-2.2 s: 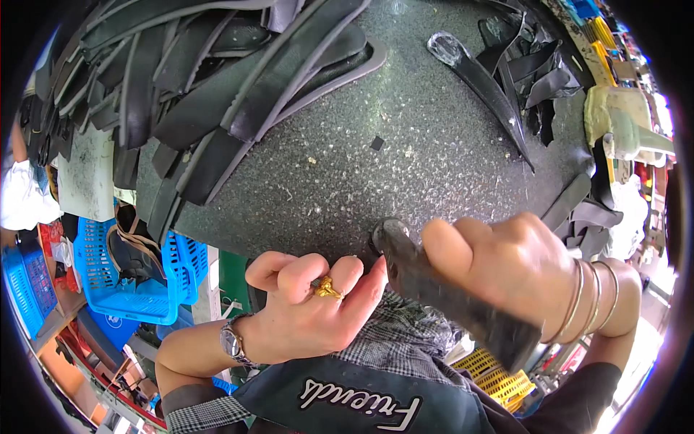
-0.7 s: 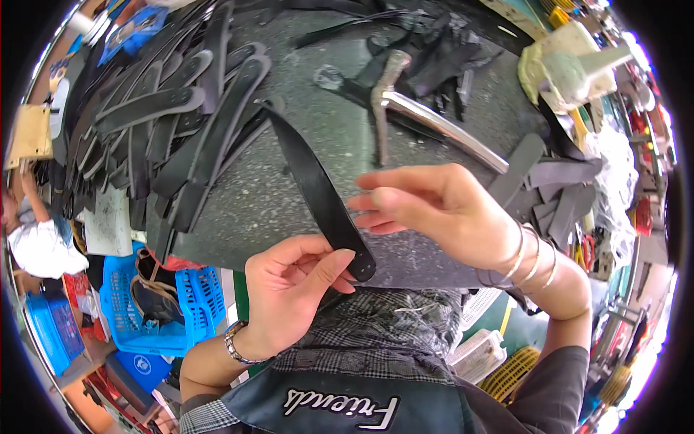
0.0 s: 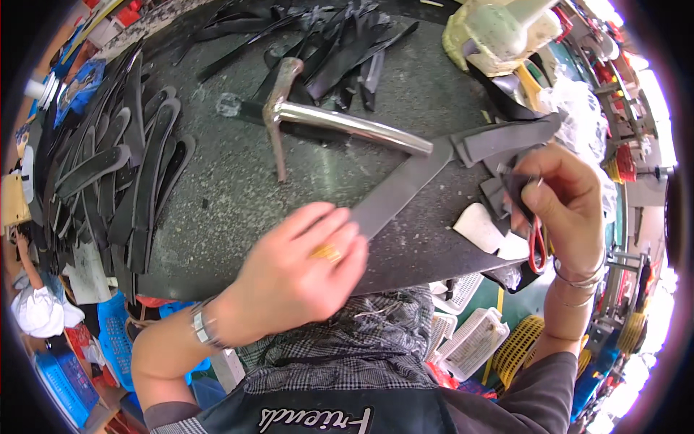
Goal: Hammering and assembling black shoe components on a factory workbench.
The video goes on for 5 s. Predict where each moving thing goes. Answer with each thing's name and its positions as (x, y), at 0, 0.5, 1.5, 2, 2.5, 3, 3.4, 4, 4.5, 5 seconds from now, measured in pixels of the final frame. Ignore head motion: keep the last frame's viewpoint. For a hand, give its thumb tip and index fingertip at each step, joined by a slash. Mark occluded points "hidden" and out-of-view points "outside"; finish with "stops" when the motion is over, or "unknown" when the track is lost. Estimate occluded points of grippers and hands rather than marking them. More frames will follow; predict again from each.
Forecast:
metal hammer: (325, 119) (325, 119) (325, 119) (325, 119) (325, 119) (325, 119) (325, 119) (325, 119) (340, 111) (469, 122)
black leather strap: (518, 193) (332, 260) (356, 239) (347, 245) (355, 240) (350, 239) (367, 242) (322, 285) (167, 182) (183, 164)
grey lining strip: (393, 196) (297, 256) (349, 246) (338, 237) (347, 234) (349, 243) (364, 239) (332, 287) (167, 181) (186, 165)
black leather strap: (295, 126) (295, 126) (295, 126) (295, 126) (295, 126) (295, 126) (295, 126) (295, 126) (295, 126) (352, 210)
left hand: (343, 258)/(348, 244) (273, 303)/(296, 286) (276, 304)/(297, 286) (286, 302)/(291, 284) (261, 289)/(253, 286) (329, 319)/(315, 270) (352, 276)/(346, 223) (302, 267)/(301, 249) (168, 121)/(159, 92) (249, 224)/(251, 217)
right hand: (513, 185)/(512, 178) (310, 258)/(338, 262) (390, 211)/(416, 206) (376, 291)/(344, 249) (365, 275)/(347, 246) (400, 234)/(388, 212) (420, 192)/(415, 161) (306, 226)/(310, 234) (360, 119)/(344, 85) (424, 152)/(433, 103)

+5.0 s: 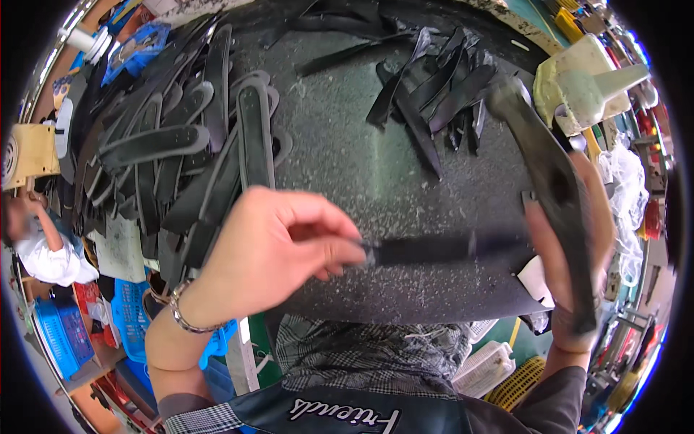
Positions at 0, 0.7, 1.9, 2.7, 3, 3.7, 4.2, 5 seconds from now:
metal hammer: (555, 190) (432, 316) (419, 312) (408, 307) (403, 309) (410, 305) (409, 309) (407, 313)
black leather strap: (445, 247) (409, 289) (410, 286) (401, 285) (400, 284) (361, 294) (357, 292) (388, 283)
left hand: (345, 246)/(348, 238) (252, 288)/(250, 274) (335, 304)/(337, 283) (333, 308)/(331, 288) (333, 309)/(334, 289) (332, 293)/(326, 283) (328, 301)/(328, 287) (328, 292)/(327, 287)
right hand: (518, 209)/(531, 166) (442, 327)/(445, 297) (433, 300)/(432, 292) (415, 298)/(420, 287) (412, 293)/(415, 286) (412, 294)/(420, 285) (407, 299)/(420, 290) (406, 300)/(420, 294)

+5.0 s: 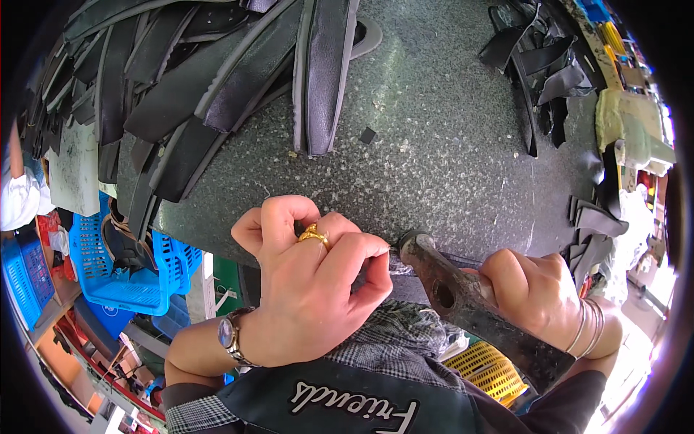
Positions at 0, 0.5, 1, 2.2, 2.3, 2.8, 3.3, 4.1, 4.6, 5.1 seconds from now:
black leather strap: (455, 261) (396, 257) (403, 268) (397, 260) stops
left hand: (365, 253)/(375, 251) (343, 238)/(352, 236) (363, 246)/(373, 250) (360, 253)/(380, 237) (348, 235)/(363, 222) (344, 256)/(372, 246) (356, 247)/(374, 253) (340, 260)/(367, 241) (346, 260)/(348, 257) (344, 259)/(357, 225)

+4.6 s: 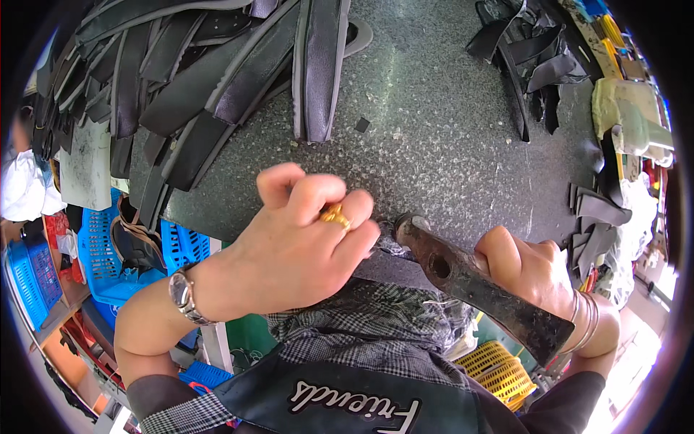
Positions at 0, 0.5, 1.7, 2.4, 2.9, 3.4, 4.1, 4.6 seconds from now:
metal hammer: (468, 280) (469, 283) (468, 278) (461, 279) (463, 275) (474, 277) (488, 267) (468, 275)
black leather strap: (393, 243) (393, 243) (403, 248) (394, 247) (401, 251) (403, 250) (406, 272) (407, 277)
left hand: (351, 248)/(352, 244) (348, 245)/(359, 210) (367, 255)/(379, 236) (359, 259)/(369, 235) (363, 261)/(378, 248) (366, 253)/(375, 238) (379, 241)/(390, 223) (365, 248)/(386, 229)
right hand: (472, 272)/(486, 263) (472, 278)/(487, 265) (481, 258)/(487, 247) (474, 255)/(479, 246) (477, 257)/(485, 249) (478, 258)/(496, 250) (491, 261)/(499, 252) (473, 263)/(497, 256)

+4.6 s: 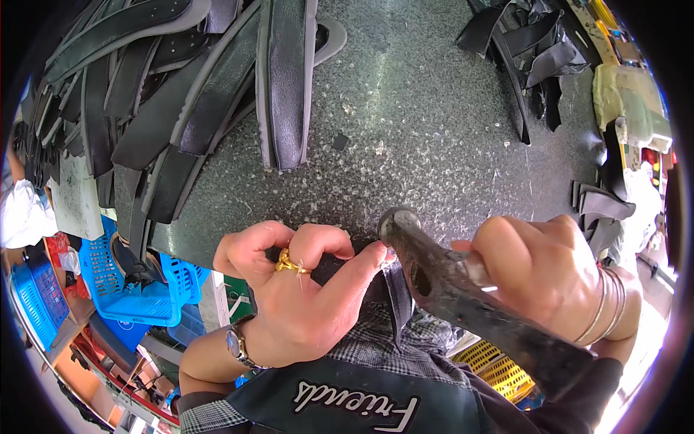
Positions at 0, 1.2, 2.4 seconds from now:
metal hammer: (461, 291) (490, 287) (468, 286)
left hand: (354, 265)/(373, 247) (369, 255)/(387, 237) (372, 263)/(379, 251)
right hand: (467, 278)/(492, 271) (499, 262)/(508, 259) (494, 256)/(504, 252)

